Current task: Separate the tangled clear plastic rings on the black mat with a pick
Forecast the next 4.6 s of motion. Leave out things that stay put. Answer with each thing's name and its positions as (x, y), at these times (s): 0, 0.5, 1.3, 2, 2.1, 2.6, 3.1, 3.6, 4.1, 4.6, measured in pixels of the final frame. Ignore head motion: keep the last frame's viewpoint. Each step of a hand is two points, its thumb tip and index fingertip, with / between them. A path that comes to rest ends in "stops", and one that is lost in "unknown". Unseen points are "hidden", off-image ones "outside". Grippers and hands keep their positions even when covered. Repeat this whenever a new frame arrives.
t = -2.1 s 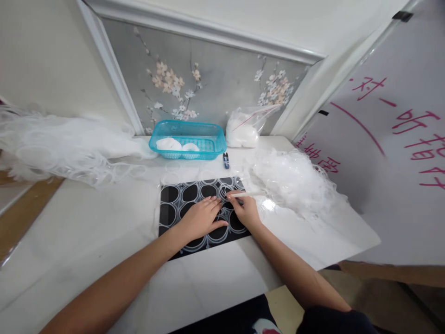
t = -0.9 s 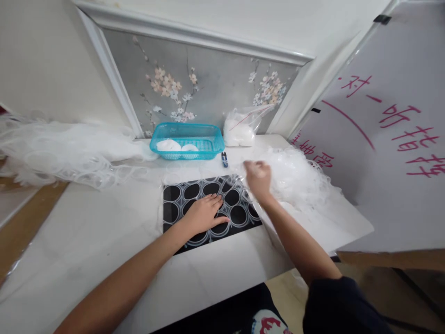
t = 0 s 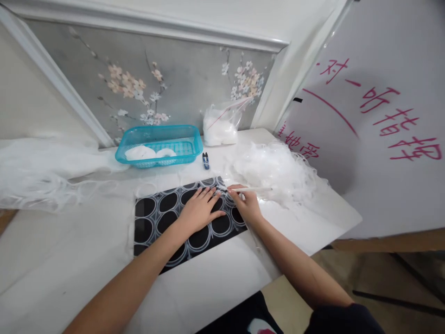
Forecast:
white pick with dark tip: (248, 189) (240, 191) (239, 191) (239, 191) (239, 190) (239, 191) (257, 165) (208, 149) (186, 147) (182, 154)
bunch of clear plastic rings: hidden hidden hidden hidden hidden hidden hidden (117, 176) (129, 222) (120, 235)
left hand: (224, 213)/(221, 194) (225, 220)/(221, 202) (223, 219)/(222, 205) (224, 220)/(223, 206) (224, 220)/(222, 206) (225, 220)/(222, 205) (225, 221)/(224, 207) (115, 207)/(122, 195) (106, 219)/(122, 180) (100, 224)/(119, 194)
right hand: (232, 190)/(227, 191) (229, 193)/(225, 196) (226, 193)/(224, 200) (227, 192)/(225, 199) (226, 193)/(224, 200) (227, 193)/(224, 198) (251, 166)/(245, 166) (134, 199)/(140, 199) (138, 178)/(140, 182) (132, 179)/(135, 182)

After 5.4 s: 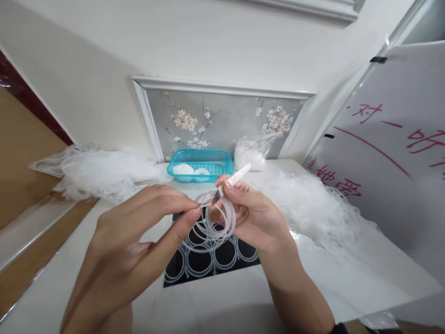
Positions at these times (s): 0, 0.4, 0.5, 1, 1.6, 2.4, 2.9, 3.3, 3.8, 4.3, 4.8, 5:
white pick with dark tip: (232, 181) (234, 180) (236, 181) (234, 184) (234, 188) (241, 185) (242, 186) (241, 186) stops
bunch of clear plastic rings: (210, 221) (211, 222) (209, 225) (203, 226) (196, 225) (206, 224) (210, 231) (206, 229) (205, 231) stops
left hand: (192, 210)/(198, 217) (195, 209)/(199, 217) (194, 208)/(197, 217) (191, 207)/(201, 190) (189, 205)/(202, 205) (199, 206)/(207, 200) (194, 213)/(207, 210) (196, 211)/(214, 199) (197, 212)/(214, 199) (198, 214)/(214, 206) stops
right hand: (225, 185)/(218, 185) (222, 185)/(216, 188) (220, 190)/(214, 192) (208, 209)/(203, 207) (202, 225)/(196, 229) (215, 212)/(207, 217) (215, 216)/(208, 223) (212, 216)/(208, 226) (213, 228)/(208, 221) (210, 219)/(206, 221) stops

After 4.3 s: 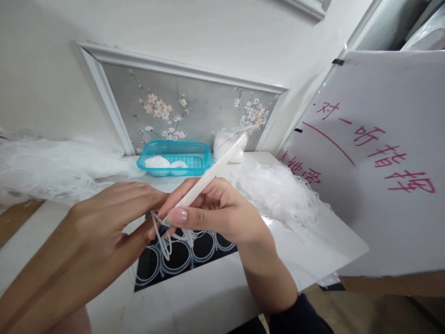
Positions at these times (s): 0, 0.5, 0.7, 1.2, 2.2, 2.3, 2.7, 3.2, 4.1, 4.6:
white pick with dark tip: (206, 179) (205, 179) (205, 179) (205, 178) (203, 178) (203, 179) (202, 180) (200, 181) stops
bunch of clear plastic rings: (167, 235) (167, 236) (167, 236) (168, 236) (166, 239) (165, 239) (164, 239) (162, 238) (160, 240) (158, 241)
left hand: (162, 214)/(183, 203) (161, 214)/(182, 205) (160, 213)/(182, 206) (162, 217)/(176, 208) (167, 213)/(181, 204) (167, 212)/(179, 206) (166, 210)/(179, 210) (167, 213)/(185, 212) (170, 213)/(176, 216) (168, 213)/(179, 218)
right hand: (169, 221)/(166, 222) (168, 219)/(163, 221) (168, 222)/(163, 220) (166, 228)/(166, 218) (166, 240)/(169, 222) (165, 238)/(161, 227) (159, 241)/(153, 226) (157, 230)/(154, 226) (160, 241)/(153, 229) (155, 241)/(158, 229)

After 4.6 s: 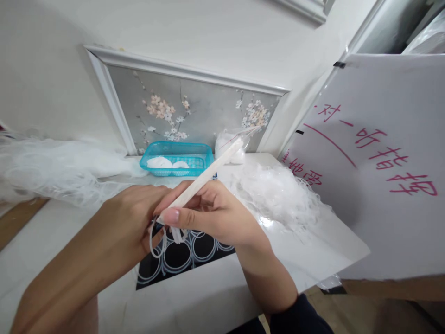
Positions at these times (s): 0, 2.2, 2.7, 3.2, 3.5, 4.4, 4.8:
white pick with dark tip: (200, 181) (265, 156) (269, 148) (268, 144) (275, 141) (282, 139) (290, 137)
bunch of clear plastic rings: (163, 238) (138, 193) (132, 189) (117, 199) (110, 192) (172, 152) (181, 165)
left hand: (171, 211)/(182, 216) (148, 181)/(155, 184) (140, 172)/(129, 158) (132, 191)/(102, 204) (137, 174)/(126, 204) (178, 147)/(178, 150) (186, 164)/(183, 162)
right hand: (161, 236)/(163, 225) (215, 177)/(210, 179) (234, 158)/(232, 158) (239, 149)/(234, 153) (251, 142)/(249, 145) (262, 138)/(262, 141) (277, 136)/(277, 136)

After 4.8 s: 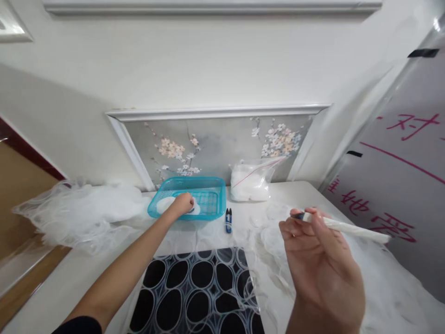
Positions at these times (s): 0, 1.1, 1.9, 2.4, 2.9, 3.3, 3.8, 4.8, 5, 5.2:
white pick with dark tip: (341, 227) hidden outside hidden hidden (244, 228) (169, 284) (169, 290) (168, 304) (172, 297)
clear plastic sheet of die-cut rings: (198, 292) (198, 290) (166, 318) hidden outside (181, 319) (197, 309) (187, 322) stops
bunch of clear plastic rings: (193, 207) (186, 215) stops
left hand: (199, 204)/(197, 200) outside (183, 260)/(192, 261) unknown

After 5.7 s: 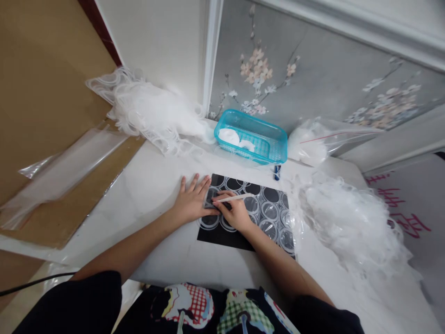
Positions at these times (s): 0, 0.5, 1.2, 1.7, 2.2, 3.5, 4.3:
white pick with dark tip: (232, 199) (290, 168) (256, 202) (254, 206) (255, 204) (267, 217) (293, 215)
clear plastic sheet of die-cut rings: (248, 211) (241, 200) (248, 208) stops
left hand: (218, 209)/(210, 180) (218, 211)/(210, 176) (228, 211)/(226, 183) unknown
right hand: (216, 202)/(212, 203) (256, 166)/(246, 163) (237, 203)/(233, 204) (237, 205)/(232, 204) (237, 206)/(231, 206) (254, 211)/(247, 209) (276, 210)/(269, 210)

